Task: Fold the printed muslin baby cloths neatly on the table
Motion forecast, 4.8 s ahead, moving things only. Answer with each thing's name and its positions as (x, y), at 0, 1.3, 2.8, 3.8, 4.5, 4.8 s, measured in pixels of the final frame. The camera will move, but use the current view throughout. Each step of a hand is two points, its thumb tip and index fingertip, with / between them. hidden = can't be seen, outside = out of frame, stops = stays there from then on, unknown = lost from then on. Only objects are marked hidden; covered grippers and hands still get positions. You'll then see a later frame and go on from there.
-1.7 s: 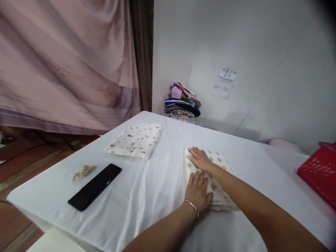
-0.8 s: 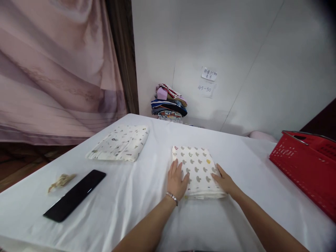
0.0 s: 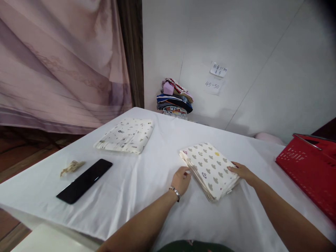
folded white muslin cloth with gray mushroom-like print: (210, 169) (192, 173) (198, 176) (198, 173) stops
left hand: (189, 175)/(192, 170) (172, 161)/(166, 155) (191, 210)/(194, 199) (170, 181)/(172, 179) (171, 187)/(174, 184) (172, 185)/(174, 183)
right hand: (228, 167)/(229, 163) (212, 199)/(205, 193) (211, 194)/(205, 188) (192, 201)/(191, 205) stops

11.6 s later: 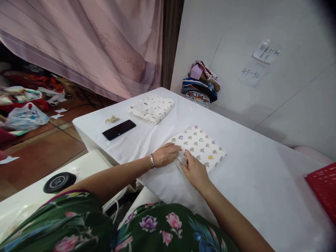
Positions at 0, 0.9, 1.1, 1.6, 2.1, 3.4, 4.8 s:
left hand: (176, 157)/(177, 157) (175, 155)/(177, 155) (175, 155)/(178, 154) (176, 153)/(178, 153) (177, 152)/(179, 152) (185, 166)/(186, 166) (168, 146)/(174, 145)
right hand: (184, 164)/(185, 152) (182, 167)/(183, 158) (184, 166)/(184, 157) (186, 166)/(184, 157) (192, 166)/(186, 156) (195, 168)/(188, 163) (187, 170)/(182, 165)

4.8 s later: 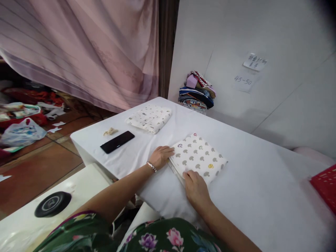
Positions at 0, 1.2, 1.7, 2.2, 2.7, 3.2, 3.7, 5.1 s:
folded white muslin cloth with gray mushroom-like print: (197, 159) (196, 161) (195, 158) (201, 154) (201, 153) stops
left hand: (168, 156)/(174, 154) (177, 159)/(182, 154) (175, 155)/(175, 149) (188, 164)/(189, 155) (195, 170)/(195, 169) (215, 174)/(217, 171) (219, 169)/(220, 169) (225, 174)/(227, 175)
right hand: (189, 181)/(183, 176) (199, 180)/(196, 170) (214, 160)/(218, 149) (225, 165)/(222, 161) (230, 178)/(227, 173) (231, 176)/(226, 173) (231, 176)/(227, 175) (228, 179)/(227, 177)

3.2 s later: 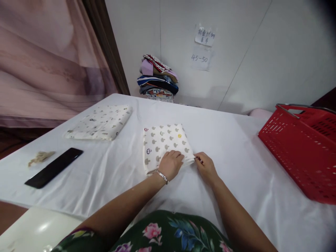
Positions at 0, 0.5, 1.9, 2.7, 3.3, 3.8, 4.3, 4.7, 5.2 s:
left hand: (182, 162)/(184, 159) (185, 157)/(187, 156) (191, 159)/(193, 158) (191, 156)/(191, 158) (190, 161)/(192, 160) (192, 160)/(193, 161) (193, 160)/(193, 162) (182, 163)/(186, 158) (187, 160)/(187, 159)

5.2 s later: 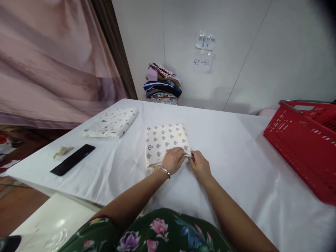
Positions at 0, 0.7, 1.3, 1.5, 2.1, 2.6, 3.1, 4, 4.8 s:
left hand: (185, 156)/(185, 155) (177, 156)/(182, 153) (174, 157)/(178, 156) (171, 157)/(175, 156) (174, 159)/(178, 158) (167, 161)/(168, 161) (170, 159)/(172, 160) (170, 161)/(170, 162) (162, 162)/(163, 164)

